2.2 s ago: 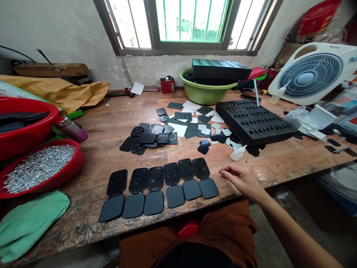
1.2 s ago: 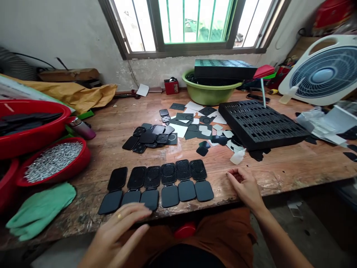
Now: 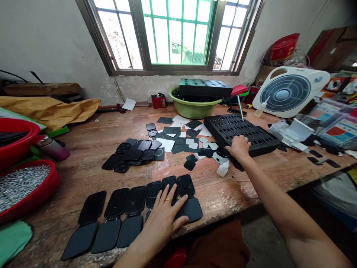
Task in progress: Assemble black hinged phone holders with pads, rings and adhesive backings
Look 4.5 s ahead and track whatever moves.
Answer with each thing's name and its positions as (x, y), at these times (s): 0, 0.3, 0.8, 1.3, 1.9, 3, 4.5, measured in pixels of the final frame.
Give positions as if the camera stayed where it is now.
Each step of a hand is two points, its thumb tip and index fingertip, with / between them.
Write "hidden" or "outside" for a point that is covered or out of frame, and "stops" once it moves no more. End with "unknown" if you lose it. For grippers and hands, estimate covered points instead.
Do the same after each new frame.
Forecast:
black slotted foam tray: (241, 134) (240, 136) (239, 137) (231, 142) (227, 144) stops
silver magnet ring: hidden hidden hidden hidden (234, 126) (183, 186) (181, 187)
left hand: (183, 217)/(187, 196) (183, 216)/(187, 195) (183, 215)/(187, 195) (183, 216)/(187, 196) (185, 219)/(187, 197) (187, 207)/(183, 189) (169, 216)/(169, 199)
right hand: (226, 147)/(232, 142) (233, 154)/(236, 153) (226, 150)/(229, 145) (233, 139)/(235, 142) (237, 126)/(236, 128) (196, 188)/(188, 187) (220, 124)/(223, 124)

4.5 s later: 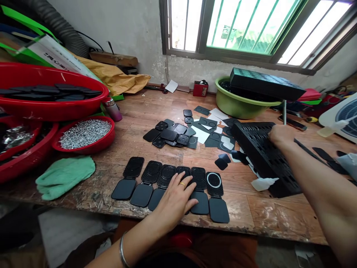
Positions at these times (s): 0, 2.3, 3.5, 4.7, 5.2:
silver magnet ring: hidden (270, 129) (182, 175) stops
left hand: (195, 200)/(197, 185) (174, 195)/(177, 181) (180, 196)/(180, 179) (165, 191)/(166, 176) (161, 191)/(161, 178)
right hand: (271, 128)/(277, 130) (270, 123)/(274, 126) (193, 178)/(189, 176) (261, 123)/(267, 125) (251, 120)/(251, 118)

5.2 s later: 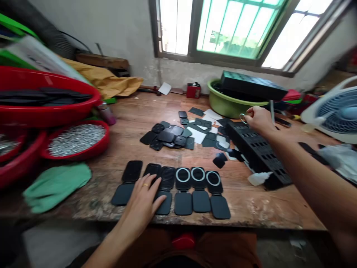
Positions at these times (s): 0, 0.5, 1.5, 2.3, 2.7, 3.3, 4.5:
silver magnet ring: (244, 118) (165, 173) stops
silver magnet ring: hidden hidden hidden hidden hidden (156, 167) (151, 174)
left hand: (162, 193)/(161, 180) (163, 198)/(161, 182) (163, 197)/(162, 179) (162, 194)/(162, 179) (163, 196)/(162, 180) (149, 197)/(147, 183) (151, 195)/(151, 180)
right hand: (243, 120)/(243, 118) (171, 177)/(171, 179) (176, 179)/(170, 175) (243, 128)/(244, 130) unknown

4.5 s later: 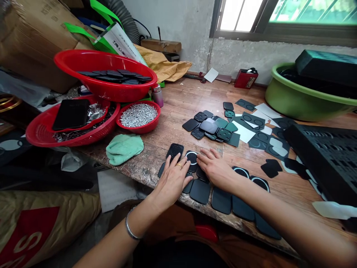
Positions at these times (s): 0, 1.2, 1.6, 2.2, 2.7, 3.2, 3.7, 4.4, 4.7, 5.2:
silver magnet ring: hidden hidden (346, 131) (176, 150) stops
left hand: (191, 177)/(192, 163) (190, 172)/(192, 160) (191, 176)/(193, 163) (174, 172)/(175, 160) (174, 172)/(174, 159) (176, 168)/(174, 151) (219, 198)/(225, 196) (206, 203)/(215, 203) (203, 199)/(212, 199) (206, 195)/(214, 195)
right hand: (204, 168)/(196, 162) (337, 134)/(350, 140) (339, 118)/(354, 125) (182, 152)/(182, 155) (181, 159)/(180, 159) (241, 182)/(233, 177) (292, 193)/(287, 190) (218, 131)/(220, 130) (229, 128)/(233, 127) (243, 134)/(250, 132)

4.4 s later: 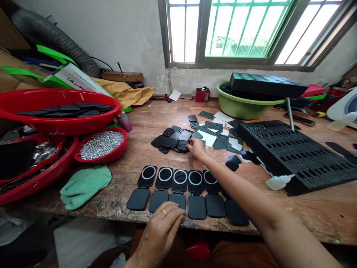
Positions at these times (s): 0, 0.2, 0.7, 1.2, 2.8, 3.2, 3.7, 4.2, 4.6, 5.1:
dark pad with embossed circle: hidden hidden hidden hidden (188, 179) (188, 186) (205, 174) (199, 165) (170, 205) (141, 205)
dark pad with embossed circle: hidden hidden hidden hidden hidden (181, 212) (178, 202) (191, 204) (198, 219) (186, 214)
white adhesive backing sheet: hidden hidden hidden hidden hidden (181, 240) (179, 229) (188, 230) (191, 232) (174, 236)
left hand: (180, 217)/(188, 214) (177, 214)/(185, 211) (180, 209)/(187, 206) (183, 196)/(189, 189) unknown
right hand: (187, 144)/(189, 141) (196, 139)/(199, 137) (209, 141)/(214, 138) (208, 159)/(206, 157) (200, 185)/(199, 182) (190, 195)/(192, 190) (212, 179)/(215, 177) (205, 187)/(204, 174) (184, 213)/(181, 211) (191, 198)/(186, 191)

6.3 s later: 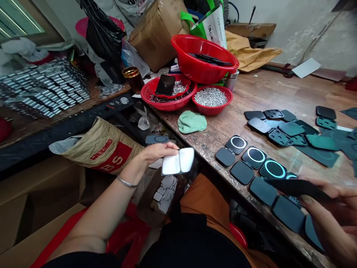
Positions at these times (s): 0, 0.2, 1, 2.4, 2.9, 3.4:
black hinged phone holder: (231, 151) (231, 151) (228, 143) (254, 213) stops
dark pad with embossed circle: (157, 139) (150, 150) (214, 133) (240, 172) (240, 172) (236, 172)
dark pad with embossed circle: hidden hidden (290, 193) (288, 216) (286, 215) (282, 213)
white adhesive backing sheet: (178, 162) (167, 161) hidden hidden hidden hidden
left hand: (180, 155)/(179, 153) (169, 155)/(167, 156) (235, 148)/(230, 134) (277, 214)/(283, 208) (279, 214)/(282, 208) (277, 212)/(275, 204)

